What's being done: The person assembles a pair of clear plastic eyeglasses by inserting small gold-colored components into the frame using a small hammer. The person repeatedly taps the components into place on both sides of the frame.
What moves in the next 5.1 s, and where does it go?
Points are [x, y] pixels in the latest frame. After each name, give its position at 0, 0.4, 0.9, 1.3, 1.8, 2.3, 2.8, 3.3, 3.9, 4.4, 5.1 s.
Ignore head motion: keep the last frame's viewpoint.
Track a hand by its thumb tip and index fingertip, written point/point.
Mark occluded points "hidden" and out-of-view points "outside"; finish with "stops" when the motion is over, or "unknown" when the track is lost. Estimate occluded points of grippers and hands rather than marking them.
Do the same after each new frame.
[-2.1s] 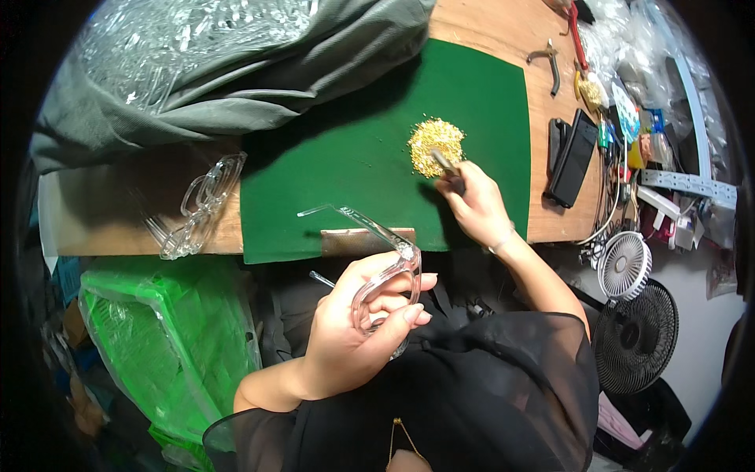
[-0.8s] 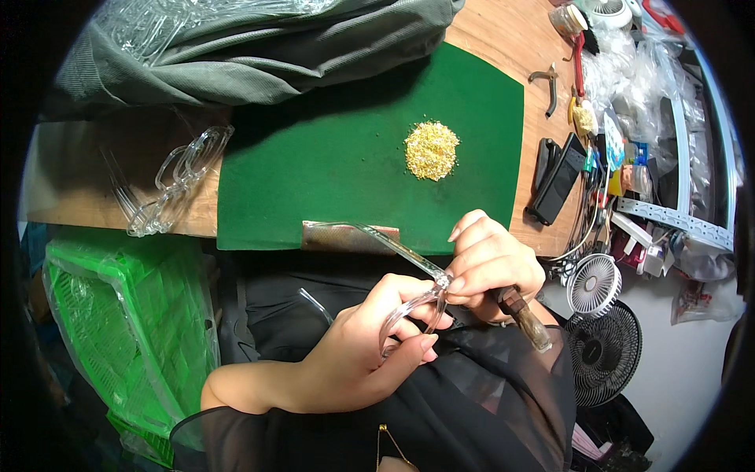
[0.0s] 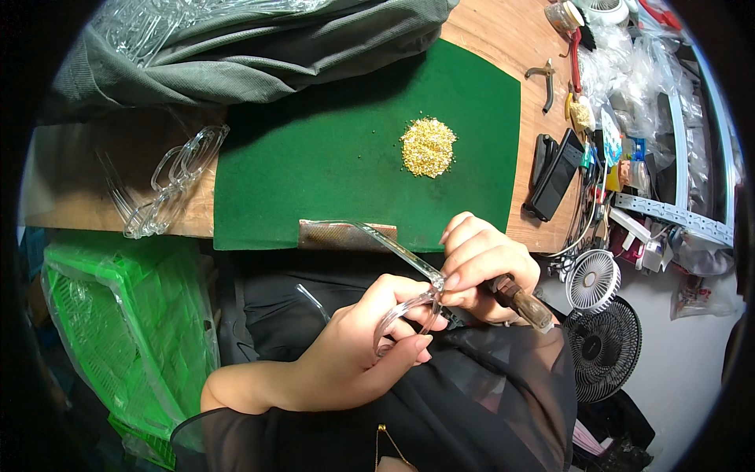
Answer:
clear plastic eyeglass frame: [418, 299] [418, 301] [416, 299] [418, 299] [417, 299] [419, 304] [420, 307] [420, 306] [419, 305] [398, 296] [405, 297]
rusty pliers with padded jaws: [513, 294] [499, 299] [504, 295] [496, 294] [509, 317] [511, 301] [509, 295] [504, 311] [506, 305] [469, 292] [486, 257]
right hand: [439, 302]/[448, 285] [440, 300]/[447, 288] [436, 306]/[445, 285] [435, 304]/[448, 287] [440, 308]/[444, 292] [434, 310]/[448, 290] [437, 309]/[450, 292] [438, 311]/[445, 295] [439, 311]/[444, 291] [448, 314]/[447, 295] [438, 284]/[435, 265]

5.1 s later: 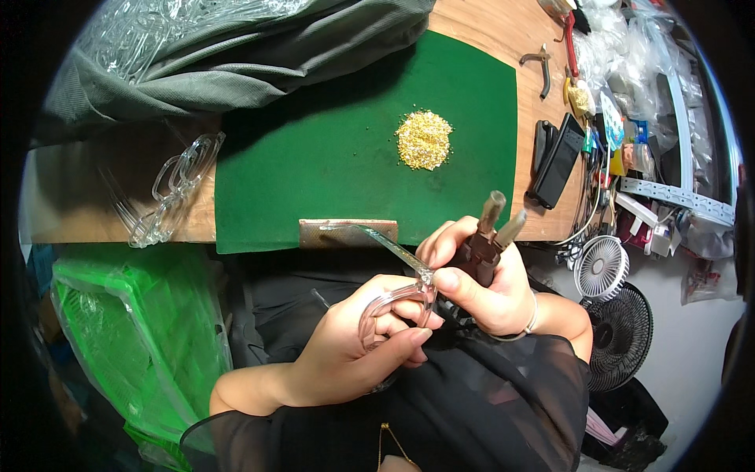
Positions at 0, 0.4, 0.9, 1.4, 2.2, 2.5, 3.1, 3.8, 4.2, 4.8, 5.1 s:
clear plastic eyeglass frame: [405, 291] [406, 289] [404, 287] [404, 290] [408, 293] [414, 296] [416, 299] [420, 307] stops
rusty pliers with padded jaws: [483, 248] [487, 254] [484, 257] [485, 253] [507, 275] [496, 275] [491, 254] [506, 306] [514, 318] [510, 311] [511, 298]
left hand: [419, 337]/[422, 290] [421, 336]/[424, 283] [419, 334]/[422, 281] [421, 338]/[427, 293] [419, 342]/[429, 298] [424, 342]/[435, 300] [426, 345]/[434, 304] stops
right hand: [436, 277]/[431, 258] [438, 278]/[435, 258] [431, 280]/[429, 260] [431, 289]/[435, 262] [450, 287]/[450, 270] [434, 289]/[437, 278] [440, 295]/[442, 274] [442, 306]/[445, 293] [444, 313]/[445, 301] [440, 311]/[450, 296] [440, 314]/[449, 294]

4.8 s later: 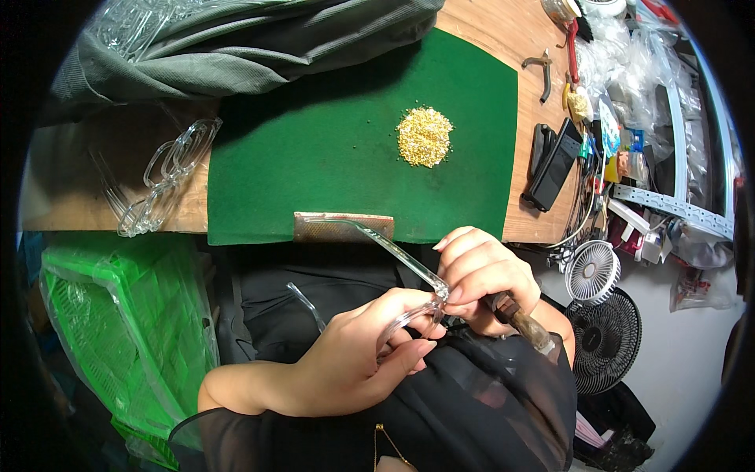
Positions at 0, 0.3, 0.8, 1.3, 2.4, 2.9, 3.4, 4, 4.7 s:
clear plastic eyeglass frame: [419, 309] [419, 310] [402, 301] [406, 304] [406, 305] [404, 303] [404, 303] [365, 347] [359, 258]
rusty pliers with padded jaws: [512, 312] [513, 298] [478, 289] [452, 295] [441, 308] [438, 303] [438, 298] [436, 213] [410, 216]
left hand: [419, 348]/[431, 302] [419, 351]/[429, 305] [410, 350]/[425, 301] [414, 350]/[424, 313] [380, 330]/[416, 315] [378, 322]/[405, 310] [384, 326]/[412, 303] [388, 356]/[426, 273] [391, 276]/[377, 268]
right hand: [440, 310]/[451, 295] [441, 313]/[451, 293] [454, 295]/[449, 270] [449, 309]/[442, 281] [444, 296]/[449, 283] [439, 297]/[445, 280] [442, 292]/[448, 275] [417, 231]/[414, 198] [428, 227]/[420, 183]

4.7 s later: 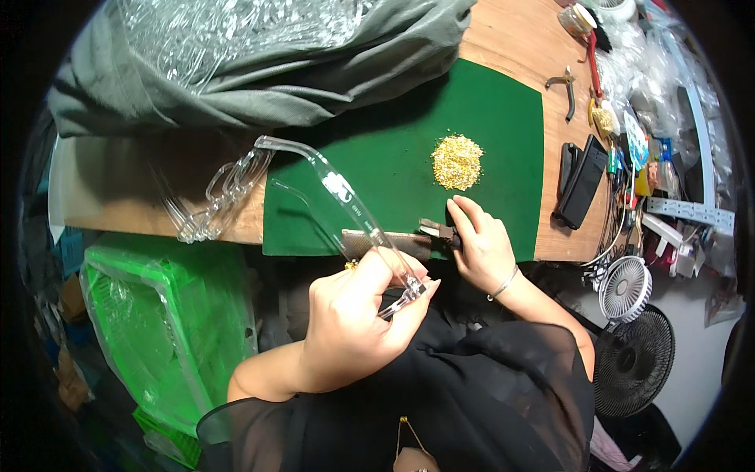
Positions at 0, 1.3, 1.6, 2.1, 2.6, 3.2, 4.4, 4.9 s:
clear plastic eyeglass frame: [395, 265] [377, 248] [414, 260] [441, 277] [447, 290] [449, 292] [444, 294] [432, 294]
rusty pliers with padded jaws: [446, 235] [470, 199] [458, 192] [514, 275] [518, 290] [520, 302] [527, 297] [469, 305]
left hand: [422, 282]/[409, 273] [410, 273]/[382, 215] [432, 298]/[414, 231] [453, 303]/[446, 241] [449, 311]/[448, 246] [457, 316]/[456, 254] [449, 321]/[451, 255] [433, 321]/[439, 255]
right hand: [463, 245]/[454, 204] [463, 204]/[471, 194] [455, 204]/[461, 190] [455, 284]/[463, 273] [459, 297]/[465, 288] [461, 299]/[466, 288] [469, 307]/[469, 283] [462, 330]/[466, 313]

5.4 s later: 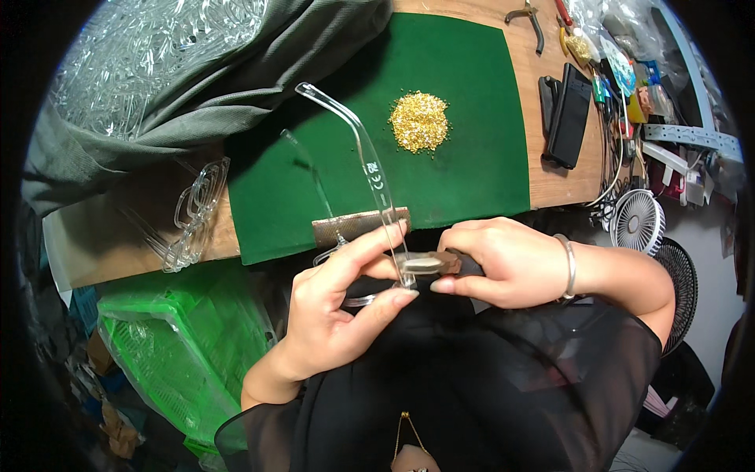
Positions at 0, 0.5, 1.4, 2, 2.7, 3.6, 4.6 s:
clear plastic eyeglass frame: [394, 262] [417, 280] [380, 276] [395, 246] [417, 276] [423, 275] [424, 276]
rusty pliers with padded jaws: [445, 263] [450, 272] [464, 154] [440, 151] [498, 262] [504, 264] [503, 274]
left hand: [407, 297]/[394, 225] [411, 311]/[424, 256] [405, 315]/[378, 239] [417, 286]/[395, 213] [431, 294]/[416, 228] [436, 300]/[422, 227] [428, 304]/[418, 232]
right hand: [442, 289]/[454, 267] [457, 265]/[446, 242] [462, 170]/[460, 153] [435, 161]/[443, 151] [432, 278]/[436, 268] stops

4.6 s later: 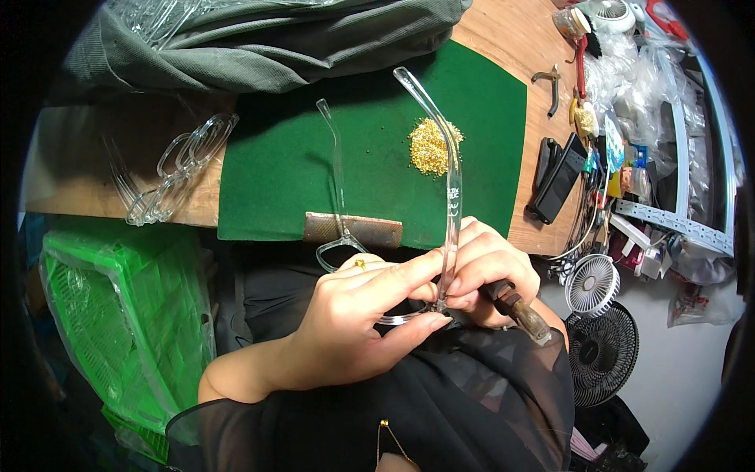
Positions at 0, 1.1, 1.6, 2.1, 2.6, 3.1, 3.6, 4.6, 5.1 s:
clear plastic eyeglass frame: [432, 293] [429, 293] [428, 294] [426, 297] [429, 299] [421, 298] [411, 288] [405, 325] [326, 227]
rusty pliers with padded jaws: [511, 302] [511, 268] [509, 269] [493, 322] [509, 308] [519, 284] [446, 300] [440, 308] [442, 301]
left hand: [425, 320]/[440, 249] [428, 319]/[440, 247] [431, 322]/[439, 249] [426, 320]/[441, 253] [428, 323]/[447, 252] [418, 326]/[435, 254] [409, 326]/[423, 253] [393, 335]/[429, 295] [403, 323]/[448, 305]
right hand: [440, 301]/[453, 287] [439, 295]/[455, 277] [447, 298]/[456, 282] [438, 309]/[442, 292] [438, 312]/[447, 293] [455, 304]/[459, 272] [436, 329]/[445, 304] [448, 294]/[449, 277] [444, 290]/[451, 276]

